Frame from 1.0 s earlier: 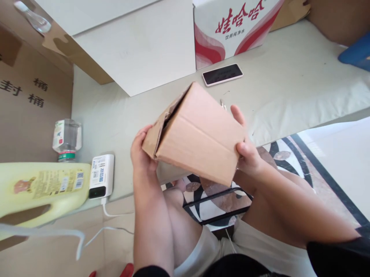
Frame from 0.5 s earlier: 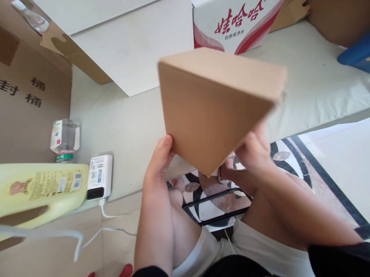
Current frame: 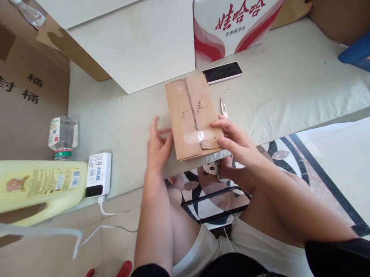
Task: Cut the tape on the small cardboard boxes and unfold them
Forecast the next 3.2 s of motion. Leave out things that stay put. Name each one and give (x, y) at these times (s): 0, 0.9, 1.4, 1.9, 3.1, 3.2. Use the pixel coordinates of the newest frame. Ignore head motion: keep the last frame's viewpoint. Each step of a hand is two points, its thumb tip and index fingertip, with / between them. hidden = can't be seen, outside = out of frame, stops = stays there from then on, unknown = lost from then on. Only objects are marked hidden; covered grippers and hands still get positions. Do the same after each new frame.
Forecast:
small brown cardboard box with black print: (194, 117) (182, 136) (187, 132) stops
white utility knife: (224, 110) (227, 119) (247, 145) (242, 171) (272, 149) (278, 146)
right hand: (218, 140)/(210, 128) (228, 132)/(222, 124) (248, 172)/(245, 160) (239, 174)/(223, 167) (280, 145)/(260, 151) (278, 139)/(260, 144)

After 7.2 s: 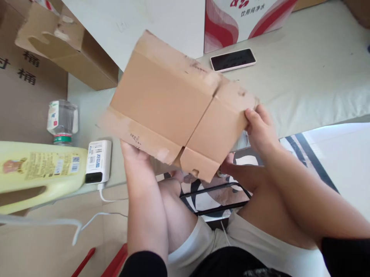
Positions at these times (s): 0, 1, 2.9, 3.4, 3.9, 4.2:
small brown cardboard box with black print: (179, 108) (357, 47) hidden hidden hidden hidden
left hand: (116, 113)/(132, 109) (116, 114)/(143, 112) (115, 115)/(126, 125) (108, 119)/(119, 128) (109, 116)/(123, 124) (102, 118)/(119, 124)
right hand: (241, 110)/(239, 110) (340, 118)/(368, 114) unknown

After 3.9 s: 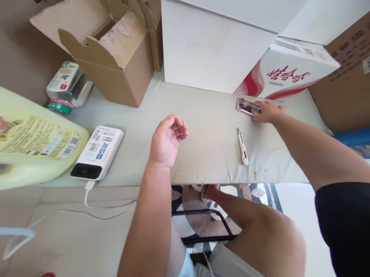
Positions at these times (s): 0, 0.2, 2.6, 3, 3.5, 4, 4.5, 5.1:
small brown cardboard box with torn flaps: (109, 58) (109, 58) (238, 147) (226, 151) (239, 152) stops
left hand: (174, 116)/(178, 127) (174, 116)/(180, 127) (183, 119)/(214, 124) (203, 123)/(208, 125) (208, 125)/(206, 120) (200, 131)/(213, 122) stops

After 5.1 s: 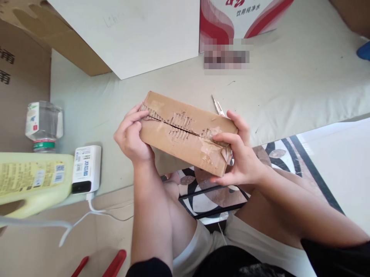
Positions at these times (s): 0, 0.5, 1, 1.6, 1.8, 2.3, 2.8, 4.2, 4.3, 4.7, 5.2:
small brown cardboard box with torn flaps: (185, 134) (186, 134) (186, 134) (186, 134) (186, 134) (188, 134) (167, 109) (173, 133) stops
white utility knife: (219, 107) (219, 107) (219, 107) (219, 107) (219, 107) (219, 107) (219, 107) (219, 107) (219, 107) (227, 117) (263, 181)
right hand: (209, 187)/(212, 140) (209, 185)/(215, 139) (210, 187)/(220, 135) (211, 187)/(216, 138) (213, 186)/(217, 137) (227, 179)/(221, 126) (242, 139)/(218, 116) (223, 139)/(220, 119) (228, 126)/(226, 111) (232, 126)/(232, 128) (262, 175)/(256, 183)

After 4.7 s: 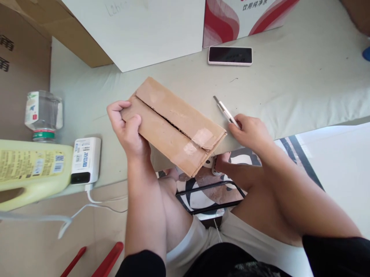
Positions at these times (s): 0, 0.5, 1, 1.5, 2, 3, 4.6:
white utility knife: (227, 114) (259, 170) (252, 169) (247, 178) (236, 184) (224, 184) (254, 186)
right hand: (232, 123)/(232, 125) (259, 170)/(253, 175) (256, 183)/(237, 177) (248, 181)/(239, 187) (237, 212)/(228, 195) (211, 217)/(217, 203) (247, 210)/(251, 206)

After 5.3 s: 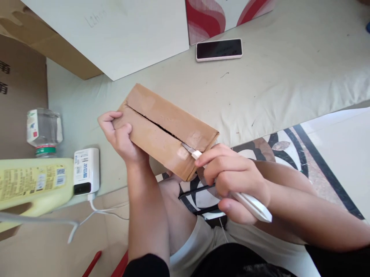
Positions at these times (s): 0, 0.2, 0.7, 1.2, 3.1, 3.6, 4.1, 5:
small brown cardboard box with torn flaps: (166, 132) (166, 132) (166, 132) (166, 133) (165, 113) (164, 110) (163, 107) (176, 112)
white utility knife: (227, 181) (239, 191) (241, 193) (263, 122) (211, 111) (211, 111) hidden hidden
right hand: (222, 211)/(228, 202) (239, 225)/(239, 215) (235, 222)/(239, 214) (248, 134)/(232, 124) (205, 144)/(204, 125) (206, 139)/(211, 111) (205, 140)/(209, 105) (222, 118)/(214, 116)

